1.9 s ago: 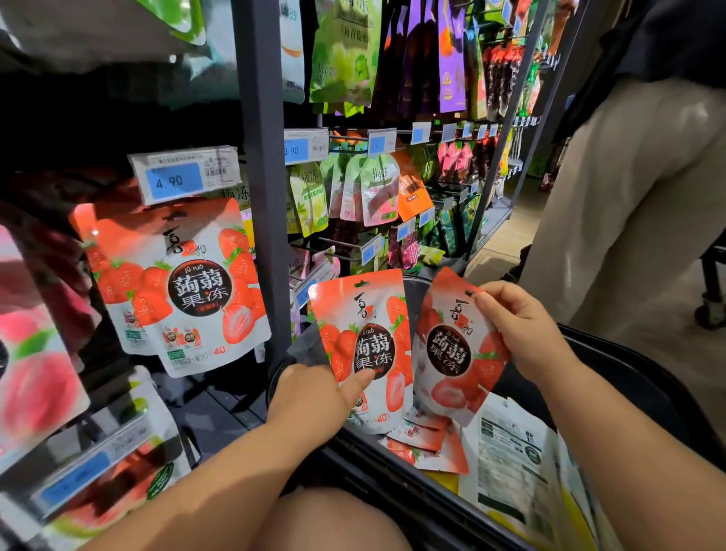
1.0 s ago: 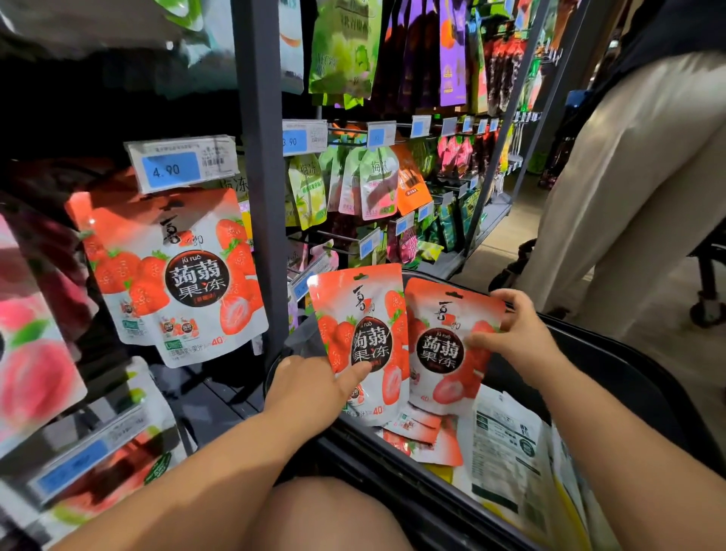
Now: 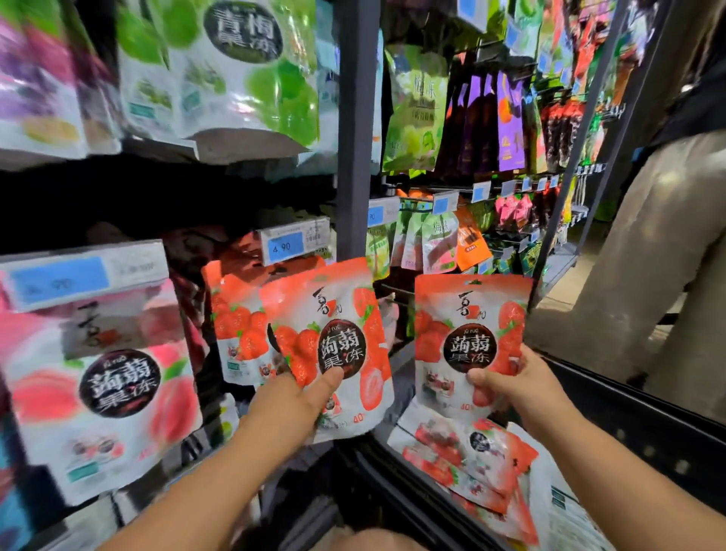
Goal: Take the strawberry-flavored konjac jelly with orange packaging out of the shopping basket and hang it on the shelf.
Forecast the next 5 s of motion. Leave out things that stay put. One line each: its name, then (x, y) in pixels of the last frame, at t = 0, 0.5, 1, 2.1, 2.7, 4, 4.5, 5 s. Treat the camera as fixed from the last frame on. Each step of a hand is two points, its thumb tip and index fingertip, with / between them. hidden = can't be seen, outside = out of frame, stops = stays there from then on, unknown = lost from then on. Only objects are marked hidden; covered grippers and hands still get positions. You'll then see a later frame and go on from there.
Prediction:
orange strawberry jelly pouch: (334, 347) (194, 398) (178, 396) (257, 356) (284, 335) (256, 317) stops
orange strawberry jelly pouch: (468, 344) (330, 340) (294, 335) hidden hidden hidden hidden hidden
left hand: (336, 363)/(313, 404) (206, 406)/(183, 451) (192, 404)/(160, 460) (261, 370)/(260, 389) (285, 340)/(266, 348) (246, 320)/(196, 297) (250, 324)/(203, 309) (257, 330)/(210, 311)
right hand: (461, 382)/(477, 354) (344, 358)/(353, 342) (303, 342)/(312, 341) (305, 341)/(300, 349) (310, 330)/(317, 339) (282, 331)/(300, 293) (278, 324)/(295, 288) (282, 322)/(298, 305)

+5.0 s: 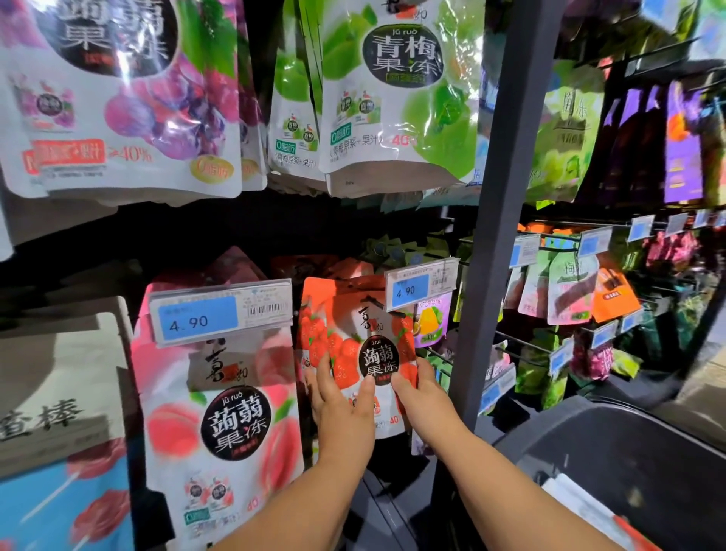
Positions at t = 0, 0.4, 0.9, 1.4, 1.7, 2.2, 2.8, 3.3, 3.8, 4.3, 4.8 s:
orange strawberry jelly pouch: hidden outside outside outside outside outside outside outside (603, 504) (598, 501) (596, 495)
left hand: (370, 377)/(326, 347) (366, 384)/(322, 361) (372, 405)/(321, 377) (574, 515)/(555, 490) outside/(567, 535) outside outside/(570, 527) outside (585, 511)/outside (583, 510)/(561, 538) (582, 507)/(545, 531)
right hand: (397, 370)/(412, 351) (397, 375)/(409, 364) (418, 410)/(419, 423) outside outside outside (719, 516)/(697, 513) (670, 478)/(674, 474) outside outside outside

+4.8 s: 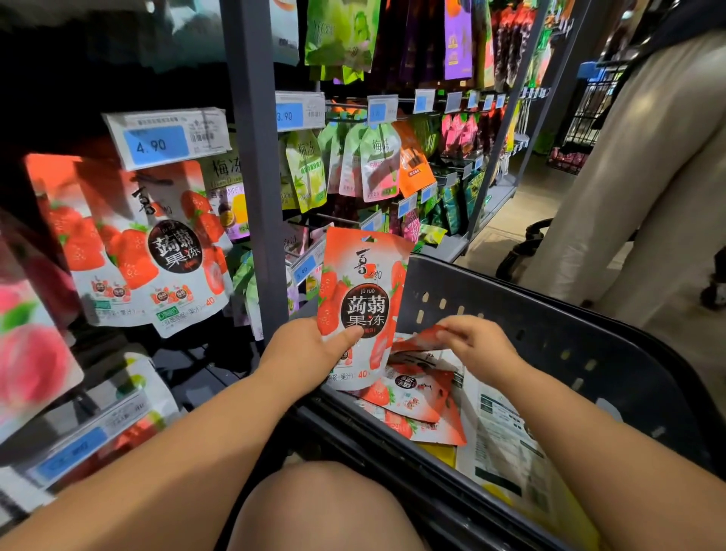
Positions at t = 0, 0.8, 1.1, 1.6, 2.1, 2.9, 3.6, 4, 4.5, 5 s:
orange strawberry jelly pouch: (362, 308) (354, 294) (283, 248) (20, 261) outside outside outside outside (37, 312) (121, 292)
orange strawberry jelly pouch: (422, 341) (423, 344) (379, 291) (229, 282) (147, 316) (176, 270) (188, 266) (175, 259) (193, 261) (197, 213)
left hand: (357, 322)/(336, 349) (366, 316)/(346, 341) (336, 283)/(309, 327) (158, 285)/(179, 302) (82, 328)/(71, 329) (29, 333)/(34, 347) (33, 340)/(38, 339) (22, 336)/(40, 343) (69, 323)/(55, 307) (137, 304)/(145, 302)
right hand: (440, 334)/(430, 338) (393, 261)/(395, 263) (329, 196)/(341, 205) (128, 160)/(159, 164) (166, 306)/(210, 270) (188, 295)/(214, 234) (193, 289)/(215, 218) (167, 280)/(201, 206) (197, 274)/(203, 229) (161, 291)/(167, 282)

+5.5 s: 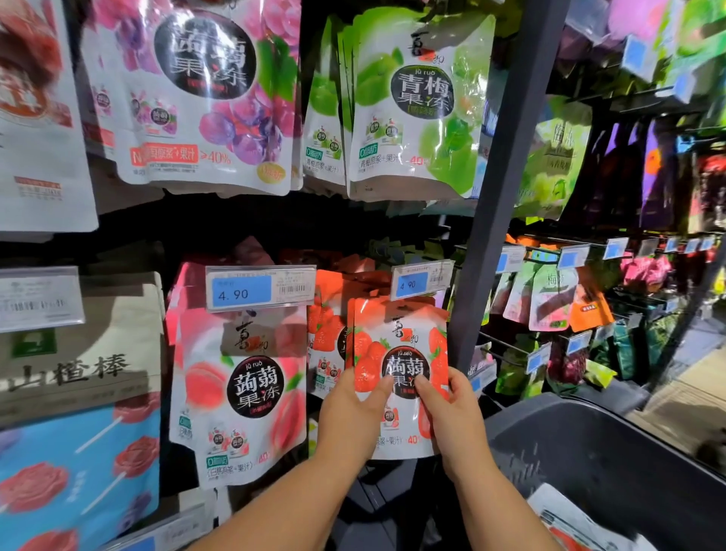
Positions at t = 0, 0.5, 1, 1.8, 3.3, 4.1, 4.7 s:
orange strawberry jelly pouch: (399, 375) (398, 373) (392, 372) (377, 359) (361, 342) stops
orange strawberry jelly pouch: hidden hidden hidden hidden (552, 544) outside (563, 545)
left hand: (388, 371)/(376, 364) (388, 368)/(369, 357) (386, 393)/(338, 340) (377, 372)/(343, 326) (427, 432)/(425, 412) (525, 522)/(501, 534) (527, 522)/(503, 533)
right hand: (412, 378)/(420, 371) (416, 371)/(421, 362) (405, 377)/(425, 356) (378, 374)/(415, 332) (509, 469)/(503, 463) outside outside

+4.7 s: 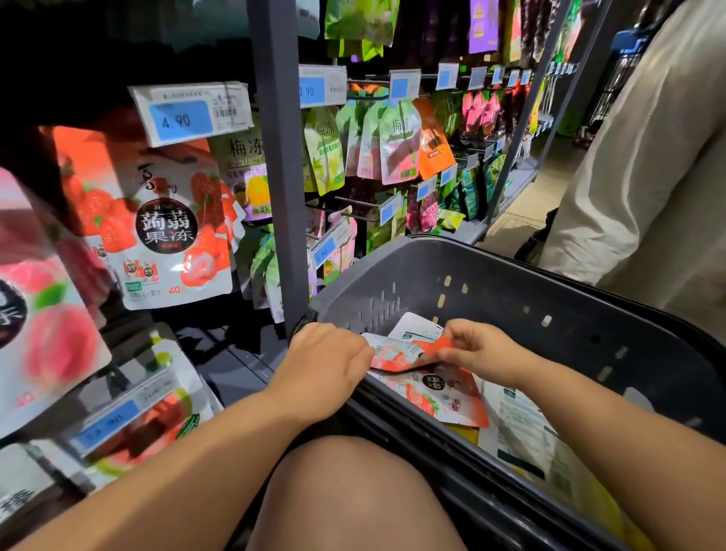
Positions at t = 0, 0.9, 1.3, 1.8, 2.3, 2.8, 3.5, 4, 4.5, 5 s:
orange strawberry jelly pouch: (406, 351) (412, 300) (400, 304) (402, 307) (402, 303) (400, 295) (300, 219) (61, 269) (49, 285) (15, 306)
orange strawberry jelly pouch: (437, 393) (437, 393) (437, 393) (431, 378) (441, 360) (456, 348) (366, 259) (174, 285) (189, 242) (205, 250)
left hand: (364, 345)/(354, 361) (397, 320)/(367, 335) (392, 316)/(366, 335) (395, 320)/(372, 333) (394, 317)/(371, 333) (401, 322)/(365, 340) (354, 269)/(330, 293) (146, 283)/(159, 300) (103, 278)/(82, 314) (63, 296)/(48, 341)
right hand: (437, 355)/(446, 356) (448, 270)/(466, 257) (462, 425)/(443, 383) (462, 408)/(439, 383) (436, 364)/(445, 361) (430, 295)/(440, 297) (317, 185)/(350, 197) (205, 272)/(259, 225) (215, 263)/(256, 225) (230, 266)/(252, 221)

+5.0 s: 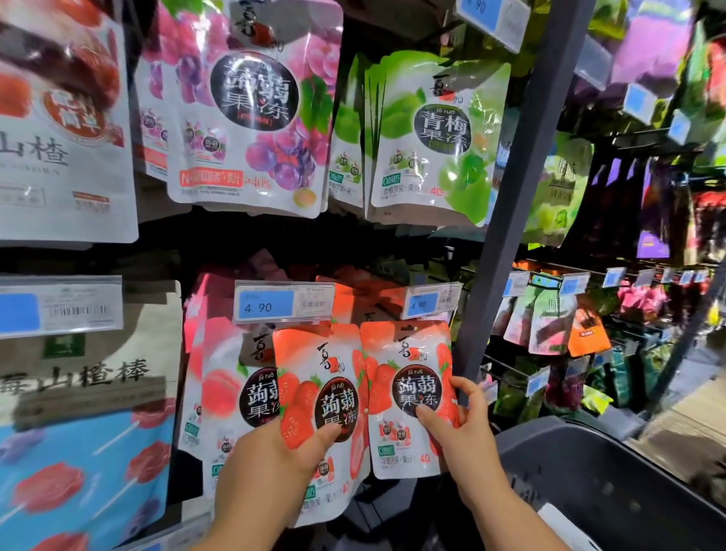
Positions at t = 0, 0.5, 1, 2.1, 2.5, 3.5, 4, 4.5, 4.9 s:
orange strawberry jelly pouch: (324, 415) (322, 412) (361, 408) (401, 389) (410, 393) (394, 384) (391, 381) (389, 383) (389, 387)
orange strawberry jelly pouch: (410, 396) (396, 380) (409, 369) hidden hidden hidden hidden hidden hidden
left hand: (336, 410)/(316, 439) (334, 410)/(312, 445) (363, 412)/(353, 426) (397, 394)/(362, 379) (403, 393)/(370, 353) (377, 396)/(342, 355) (373, 393)/(348, 362) (365, 387)/(360, 375) (363, 384)/(350, 364)
right hand: (414, 411)/(443, 380) (401, 387)/(423, 357) (412, 392)/(399, 398) (423, 382)/(427, 375) (436, 388)/(436, 376) (392, 371)/(424, 357) (375, 377)/(415, 354) (380, 379)/(412, 358) (376, 380)/(415, 372)

